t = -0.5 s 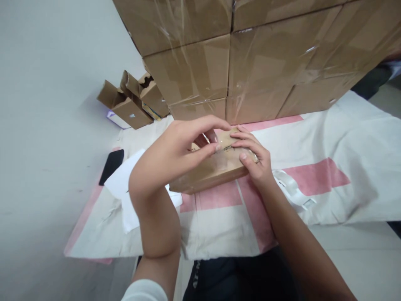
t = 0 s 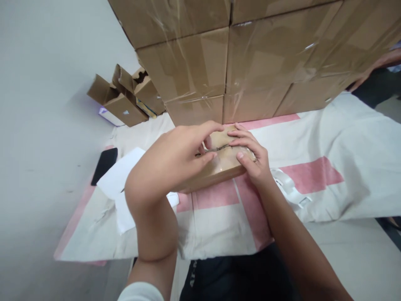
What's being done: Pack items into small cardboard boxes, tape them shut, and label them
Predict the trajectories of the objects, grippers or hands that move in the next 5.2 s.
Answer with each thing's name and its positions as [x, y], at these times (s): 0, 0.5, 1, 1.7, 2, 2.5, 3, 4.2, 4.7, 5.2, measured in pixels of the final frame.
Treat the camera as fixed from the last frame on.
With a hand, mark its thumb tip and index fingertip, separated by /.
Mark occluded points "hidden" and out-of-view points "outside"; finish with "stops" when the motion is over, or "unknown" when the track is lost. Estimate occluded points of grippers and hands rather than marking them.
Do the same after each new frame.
small taped cardboard box: [216, 163] [218, 164] [212, 162] [212, 158] [208, 159] [212, 154] [211, 158] stops
label sheet with a brown mark: [118, 173] [118, 173] [118, 173] [118, 173] [118, 173] [118, 173] [118, 173] [134, 164] [71, 159] [69, 164]
plain white paper sheet: [135, 207] [135, 207] [135, 207] [135, 207] [135, 207] [135, 207] [159, 232] [158, 193] [156, 235] [156, 235]
left hand: [218, 151]/[228, 138] [215, 155]/[222, 141] [214, 153]/[217, 141] [208, 139]/[210, 133] [208, 138]/[212, 138] [242, 179]/[230, 143] [181, 251]/[168, 215] [140, 179]/[134, 174] [69, 177]/[48, 163] unknown
right hand: [237, 155]/[230, 147] [236, 155]/[229, 147] [236, 154]/[229, 148] [236, 154]/[229, 148] [237, 152]/[229, 147] [243, 150]/[233, 145] [242, 157]/[243, 135] stops

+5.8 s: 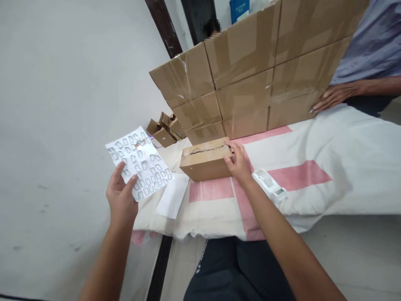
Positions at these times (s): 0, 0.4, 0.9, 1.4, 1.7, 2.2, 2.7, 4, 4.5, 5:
small taped cardboard box: [207, 160] [209, 159] [208, 158] [212, 158] [212, 159] [213, 169] [210, 170] [201, 171] stops
label sheet with a brown mark: [139, 163] [168, 161] [139, 172] [165, 171] stops
plain white paper sheet: [173, 196] [173, 196] [173, 196] [168, 198] [168, 206] [163, 193] [175, 202] [330, 132] [313, 118] hidden
left hand: [138, 174]/[124, 163] [164, 170]/[153, 159] [143, 177]/[134, 173] [181, 227]/[180, 208] [177, 234]/[178, 214] [170, 205]/[173, 195] [189, 229]/[189, 208] [185, 220]/[186, 206] [183, 221]/[185, 208] [182, 164]/[182, 163]
right hand: [225, 156]/[226, 143] [225, 156]/[226, 143] [226, 155]/[226, 143] [225, 155]/[226, 142] [226, 156]/[226, 144] [233, 164]/[226, 153] [231, 163]/[224, 153] [319, 147]/[325, 147] [318, 153]/[328, 162] [288, 157]/[293, 163]

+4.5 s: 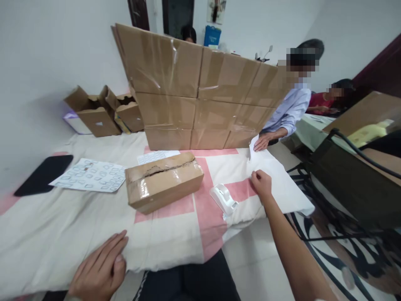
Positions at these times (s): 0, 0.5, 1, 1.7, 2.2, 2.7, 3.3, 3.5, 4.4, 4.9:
sheet of blue-bordered labels: [158, 156] [158, 156] [159, 148] [257, 175] [215, 158] [213, 153] [207, 156] [207, 155] [203, 151] [202, 157]
left hand: [119, 253]/[127, 234] [132, 167]/[131, 165] [149, 140]/[141, 141] [235, 163]/[235, 163] [196, 155]/[192, 150] [212, 164]/[209, 154] [213, 165]/[212, 162] [211, 165]/[210, 163] [210, 164]/[210, 165] [213, 166]/[212, 160]
right hand: [254, 173]/[257, 181] [236, 173]/[238, 178] [238, 172]/[239, 177] [255, 176]/[241, 174] [234, 151]/[223, 154] unknown

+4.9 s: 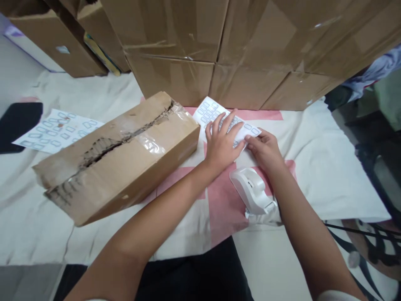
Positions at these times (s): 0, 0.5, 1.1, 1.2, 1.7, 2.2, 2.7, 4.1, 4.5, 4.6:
small taped cardboard box: [120, 157] [120, 157] [120, 157] [120, 157] [120, 157] [120, 157] [120, 157] [138, 191] [134, 201] [130, 205]
sheet of blue-bordered labels: [226, 122] [236, 123] [238, 122] [240, 119] [242, 122] [241, 125] [241, 127] [249, 132] stops
left hand: [243, 140]/[243, 129] [242, 141]/[242, 135] [243, 141]/[243, 135] [242, 141]/[244, 135] [237, 136]/[241, 133] [241, 134]/[236, 137] [254, 139]/[251, 138] [157, 208]/[150, 156] [152, 217]/[152, 165] [148, 221]/[153, 172]
right hand: [246, 137]/[247, 134] [244, 137]/[243, 133] [244, 141]/[242, 139] [244, 142]/[241, 139] [249, 137]/[246, 135] [251, 137]/[254, 129] [267, 125]/[261, 128] [200, 202]/[194, 199] [175, 237]/[204, 180] [168, 245]/[202, 178]

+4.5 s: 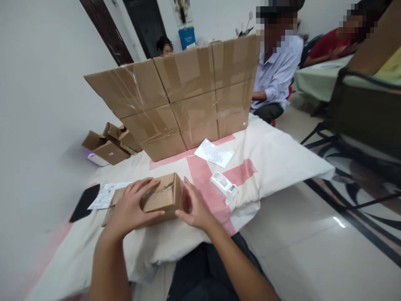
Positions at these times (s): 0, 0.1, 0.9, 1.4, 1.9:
small taped cardboard box: [152, 199] [151, 201] [285, 136] [262, 116] [262, 116]
left hand: [162, 209]/[158, 182] [161, 213]/[159, 184] [198, 195]/[200, 192] [198, 192]/[200, 191] [193, 198]/[194, 194]
right hand: [176, 216]/[183, 182] [173, 222]/[183, 181] [279, 154]/[324, 144] [258, 139]/[270, 131] [243, 140]/[250, 139]

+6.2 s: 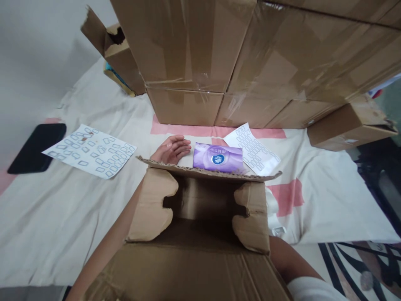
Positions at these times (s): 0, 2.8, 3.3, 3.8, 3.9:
small open cardboard box: [200, 226] [209, 205] [206, 209] [211, 220] [215, 213]
purple tissue pack: [218, 159] hidden hidden [208, 217] [210, 194]
left hand: [173, 143]/[181, 140] [179, 150]/[180, 149] [175, 153]/[175, 152] [182, 152]/[187, 148] [182, 152]/[188, 148]

